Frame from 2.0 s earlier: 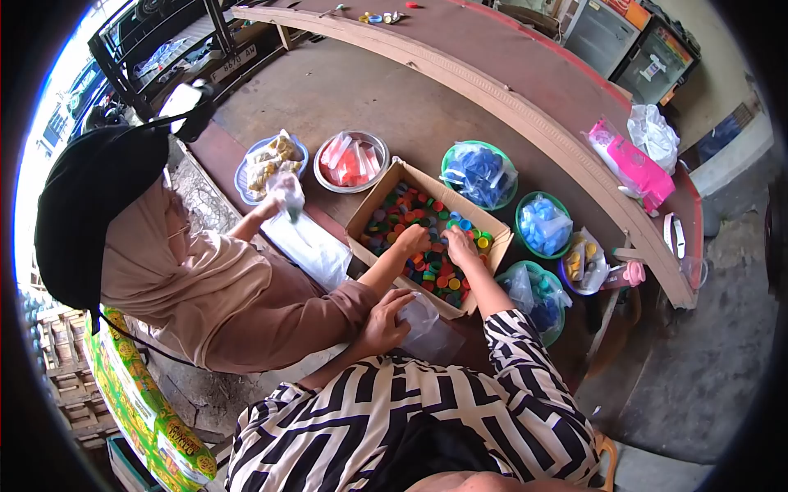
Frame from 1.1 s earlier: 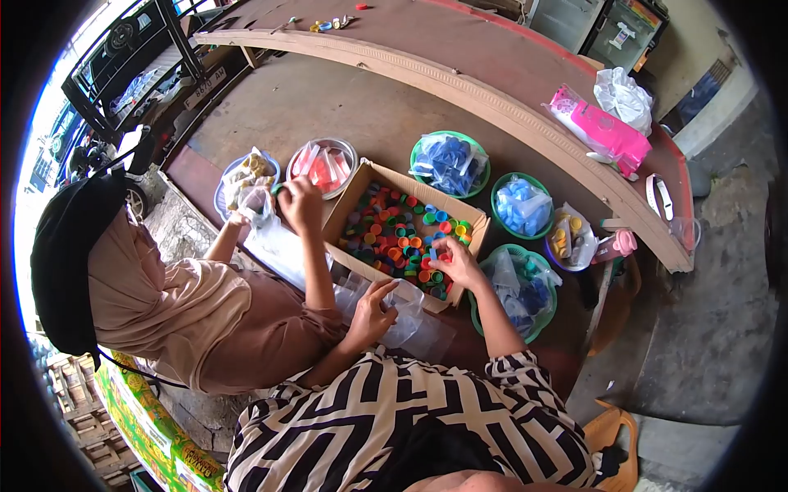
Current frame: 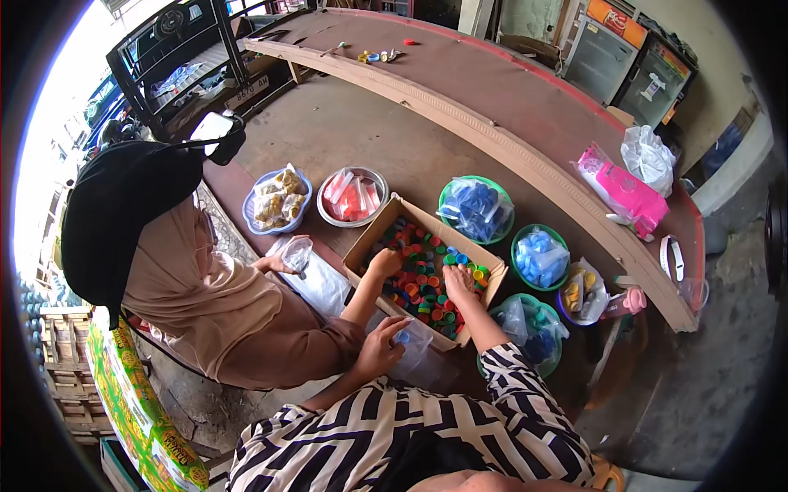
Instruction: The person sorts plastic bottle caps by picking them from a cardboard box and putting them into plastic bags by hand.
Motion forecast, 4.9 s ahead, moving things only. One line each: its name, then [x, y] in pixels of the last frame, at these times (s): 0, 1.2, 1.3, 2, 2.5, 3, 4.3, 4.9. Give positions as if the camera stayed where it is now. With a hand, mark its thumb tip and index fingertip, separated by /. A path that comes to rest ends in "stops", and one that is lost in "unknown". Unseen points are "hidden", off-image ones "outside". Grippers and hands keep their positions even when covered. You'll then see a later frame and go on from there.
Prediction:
right hand: [447, 272]/[447, 269] [455, 242]/[452, 240] [456, 244]/[455, 243] [435, 289]/[435, 290] [444, 258]/[444, 258] [446, 264]/[447, 265] [433, 260]/[427, 257] [435, 265]/[443, 258]

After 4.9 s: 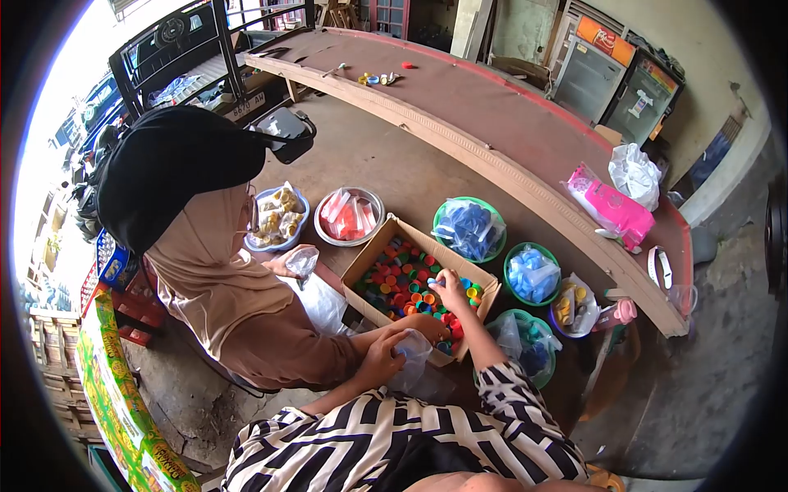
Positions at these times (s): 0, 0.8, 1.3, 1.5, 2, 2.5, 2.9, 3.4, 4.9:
clear plastic bag with blue caps: [411, 355] [411, 368] [410, 357] [409, 355] [408, 352] [410, 349] [426, 358] [426, 375] [427, 401]
left hand: [402, 356]/[411, 330] [403, 364]/[415, 338] [397, 360]/[410, 335] [398, 360]/[411, 335] [394, 358]/[407, 333] [399, 352]/[410, 326] [414, 359]/[428, 336] [428, 362]/[430, 352] [414, 401]/[425, 386]
right hand: [430, 283]/[438, 276] [420, 362]/[418, 359] [447, 301]/[449, 298] [439, 282]/[439, 279] [400, 253]/[399, 253] [422, 285]/[428, 274] [426, 368]/[429, 349] [433, 390]/[442, 379] outside

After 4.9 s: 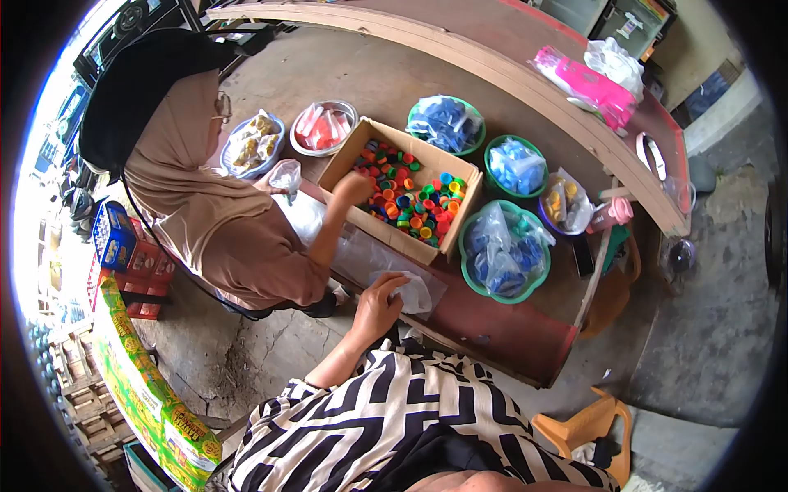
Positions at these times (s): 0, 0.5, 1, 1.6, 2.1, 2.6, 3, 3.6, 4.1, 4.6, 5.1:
clear plastic bag with blue caps: [410, 294] [399, 274] [382, 263] [400, 264] [400, 284] [386, 283] [391, 276] [404, 274] [385, 275] [382, 262] [410, 272]
light blue bottle cap: hidden hidden hidden hidden hidden hidden [425, 187] [408, 265] hidden hidden hidden
light blue bottle cap: hidden hidden hidden hidden hidden hidden hidden hidden hidden [409, 183] [429, 237]
left hand: [396, 295]/[406, 277] [382, 267]/[394, 248] [366, 253]/[379, 233] [389, 263]/[396, 236] [383, 287]/[391, 259] [373, 290]/[376, 260] [377, 286]/[382, 256] [389, 279]/[395, 250] [370, 284]/[373, 255] [365, 265]/[369, 236] [390, 265]/[397, 237]
right hand: [462, 427]/[459, 426] [441, 197]/[444, 198] [386, 171]/[386, 168] [410, 270]/[408, 253] [433, 219]/[427, 217] [428, 187]/[419, 181] [424, 186]/[426, 179] [415, 269]/[416, 249] [418, 212]/[417, 203] [404, 189]/[407, 177] [429, 246]/[438, 239]

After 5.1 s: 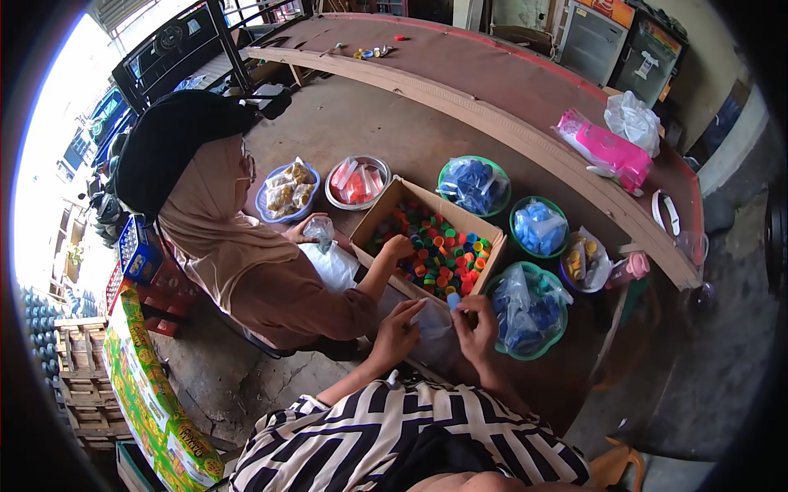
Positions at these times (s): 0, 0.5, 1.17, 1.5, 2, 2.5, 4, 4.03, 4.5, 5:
clear plastic bag with blue caps: [433, 330] [435, 346] [428, 343] [405, 325] [405, 325] [405, 325] [437, 329] [436, 328] [428, 332] [430, 324]
left hand: [416, 323]/[424, 298] [424, 339]/[433, 314] [405, 333]/[416, 313] [398, 340]/[407, 330] [396, 367]/[396, 364] [404, 353]/[407, 349] [425, 334]/[431, 305] [424, 334]/[431, 305] [411, 333]/[419, 309] [415, 324]/[421, 299]
right hand: [453, 308]/[461, 303] [443, 348]/[442, 343] [449, 327]/[453, 322] [449, 259]/[450, 256] [423, 235]/[414, 227] [449, 252]/[446, 244] [462, 289]/[464, 281] [461, 285]/[462, 277] [434, 237]/[433, 227] [439, 246]/[440, 240]

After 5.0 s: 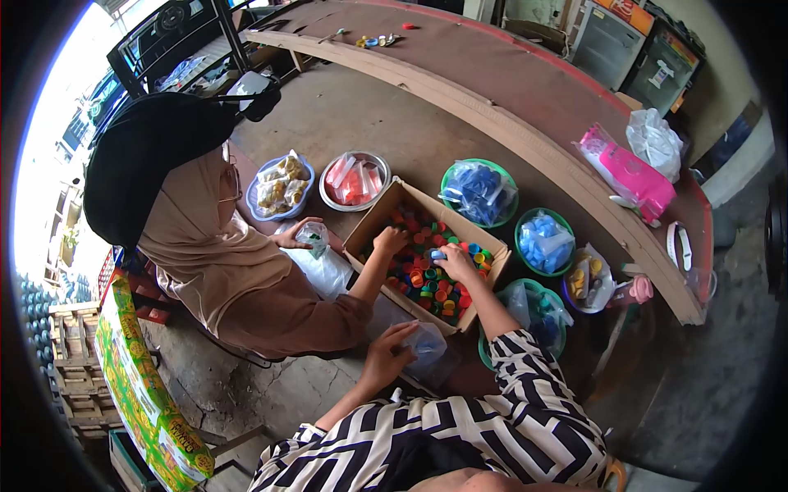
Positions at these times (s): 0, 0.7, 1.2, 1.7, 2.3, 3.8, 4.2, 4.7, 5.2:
clear plastic bag with blue caps: [425, 346] [430, 355] [418, 361] [425, 351] [437, 352] [429, 341] [445, 338] [441, 346] [456, 347]
left hand: [409, 347]/[417, 322] [416, 361]/[428, 334] [398, 367]/[408, 343] [407, 354]/[414, 326] [429, 348]/[442, 323] [412, 340]/[425, 321] [431, 334]/[444, 316] [429, 335]/[441, 313] [447, 382]/[462, 338]
right hand: [438, 257]/[439, 250] [464, 310]/[456, 293] [447, 248]/[445, 240] [451, 258]/[457, 246] [449, 356]/[452, 338] [444, 247]/[444, 243] [467, 265]/[463, 259] [456, 345]/[457, 329] [480, 372]/[484, 367]

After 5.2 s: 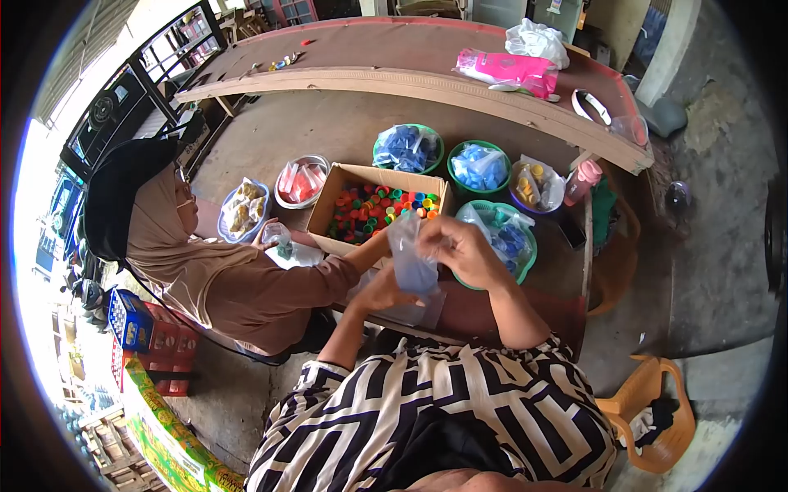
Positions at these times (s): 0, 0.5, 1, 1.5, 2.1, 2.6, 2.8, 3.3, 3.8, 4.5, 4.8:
clear plastic bag with blue caps: [414, 257] [461, 277] [465, 268] [465, 279] [442, 297] [423, 285] [435, 284] [424, 311] stops
left hand: [421, 295]/[418, 250] [430, 320]/[435, 294] [431, 310]/[435, 286] [434, 302]/[438, 279] [443, 309]/[443, 272] [421, 285]/[418, 280] [425, 293]/[419, 284] [408, 335]/[407, 330] [404, 332]/[404, 342] [415, 348]/[416, 328] [410, 331]/[406, 323]
right hand: [423, 246]/[425, 241] [512, 229]/[514, 227] [501, 236]/[508, 233] [512, 240]/[512, 241] [438, 290]/[432, 277] [462, 274]/[473, 240] [444, 304]/[448, 279] [434, 338]/[437, 327] [430, 333]/[425, 312] [431, 342]/[421, 329] [435, 328]/[433, 316]

